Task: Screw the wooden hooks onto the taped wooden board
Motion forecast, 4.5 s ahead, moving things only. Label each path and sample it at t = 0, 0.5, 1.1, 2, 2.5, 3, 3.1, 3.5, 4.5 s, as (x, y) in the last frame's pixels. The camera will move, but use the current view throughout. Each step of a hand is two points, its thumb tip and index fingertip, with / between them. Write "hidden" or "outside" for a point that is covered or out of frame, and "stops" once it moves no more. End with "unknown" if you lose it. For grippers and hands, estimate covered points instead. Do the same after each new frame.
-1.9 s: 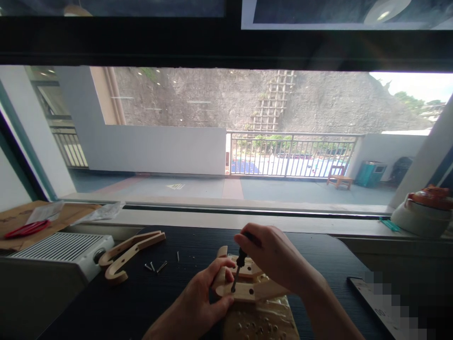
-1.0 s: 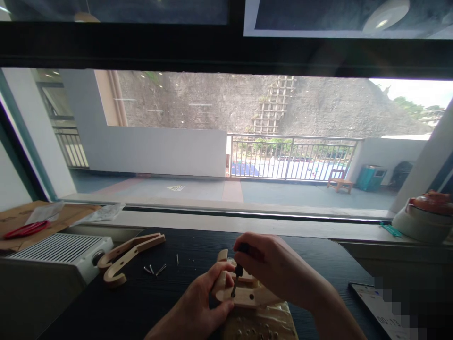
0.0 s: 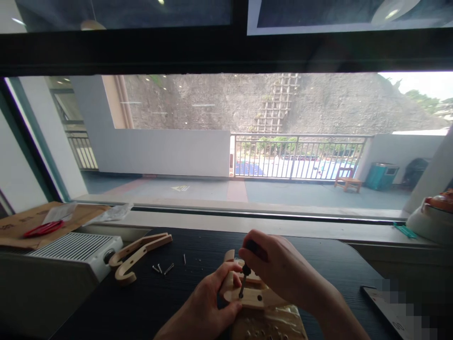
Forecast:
right hand: (245, 251)/(248, 257) (244, 251)/(249, 259) (245, 251)/(250, 259) (249, 245)/(251, 251) (249, 246)/(248, 250) (247, 247)/(250, 253) (247, 250)/(249, 255) (250, 242)/(254, 251) (248, 247)/(254, 252)

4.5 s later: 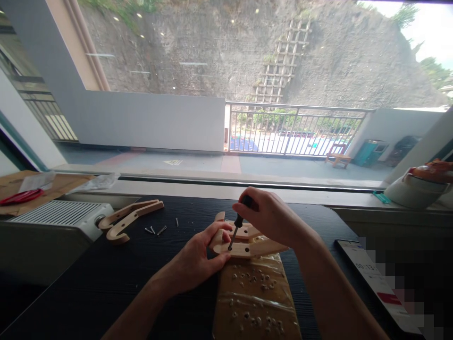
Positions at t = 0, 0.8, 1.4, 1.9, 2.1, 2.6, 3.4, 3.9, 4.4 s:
black-handled screwdriver: (239, 220) (262, 276) (245, 270) (239, 268) (251, 261) (247, 232) (246, 232) (247, 236) (240, 240)
wooden hook: (247, 249) (254, 254) (246, 249) (243, 248) (241, 252) (243, 252) (244, 255) (241, 257) (244, 258)
taped wooden board: (253, 280) (253, 280) (253, 280) (253, 280) (253, 280) (253, 280) (254, 291) (259, 294) (259, 294)
left hand: (228, 253)/(234, 229) (231, 254)/(231, 226) (228, 253)/(231, 233) (228, 253)/(231, 235) (228, 254)/(232, 231) (220, 249)/(228, 221) (222, 248)/(224, 220) (216, 233)/(218, 218) (220, 260)/(213, 265)
right hand: (237, 207)/(243, 213) (261, 285)/(249, 264) (248, 289)/(238, 275) (240, 289)/(230, 269) (254, 274)/(244, 259) (248, 239)/(242, 240) (247, 240)/(243, 242) (253, 243)/(243, 247) (243, 245)/(240, 252)

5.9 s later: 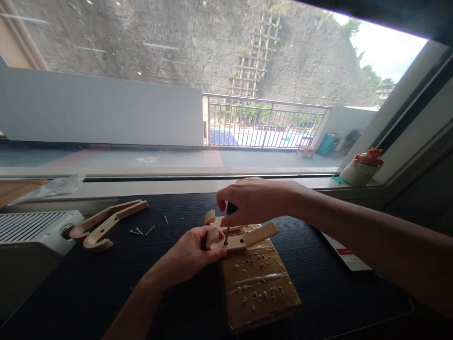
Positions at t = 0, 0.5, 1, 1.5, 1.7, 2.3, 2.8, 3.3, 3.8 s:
metal screw: (226, 243) (225, 243) (226, 242) (223, 242) (223, 240) (229, 234) stops
right hand: (226, 224)/(224, 214) (228, 219)/(227, 217) (229, 216)/(229, 216) (229, 214)/(231, 216) (233, 211)/(224, 212) (230, 208)/(226, 205) (230, 202)/(230, 203) (232, 201)/(230, 203) (232, 201)/(235, 205)

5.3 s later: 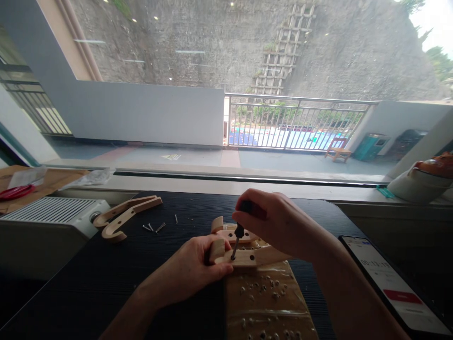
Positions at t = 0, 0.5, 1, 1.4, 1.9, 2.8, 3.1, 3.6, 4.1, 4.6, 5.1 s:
left hand: (232, 266)/(230, 259) (232, 267)/(231, 259) (231, 267)/(230, 260) (228, 268)/(230, 257) (229, 270)/(230, 261) (230, 269)/(222, 265) (230, 269)/(226, 262) stops
right hand: (237, 218)/(239, 217) (237, 217)/(239, 217) (238, 217)/(241, 220) (243, 217)/(243, 221) (242, 221)/(243, 223) (236, 230)/(240, 233) (236, 212)/(241, 216) (239, 219)/(244, 219) (239, 219)/(242, 222) stops

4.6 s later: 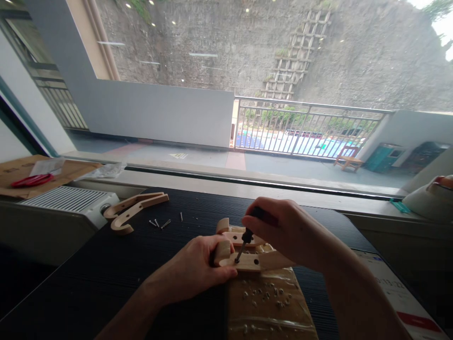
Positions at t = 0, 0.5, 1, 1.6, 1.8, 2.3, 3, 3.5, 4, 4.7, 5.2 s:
right hand: (246, 222)/(249, 229) (245, 219)/(249, 226) (245, 220)/(248, 224) (245, 221)/(249, 224) (248, 230)/(247, 230) (244, 213)/(249, 221) (243, 226)/(246, 231) (244, 215)/(246, 221) (242, 226)/(245, 227) (249, 231)/(245, 230) (243, 233)/(242, 235)

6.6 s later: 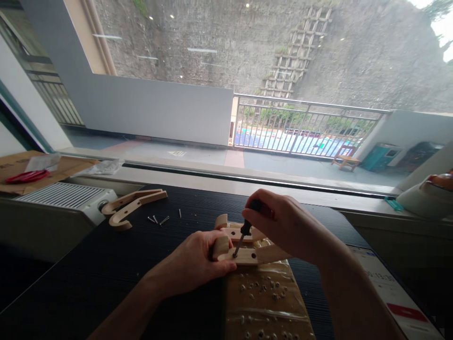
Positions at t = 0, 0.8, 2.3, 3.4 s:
right hand: (246, 215)/(249, 216) (248, 223)/(245, 223) (242, 215)/(242, 219) (245, 215)/(237, 217)

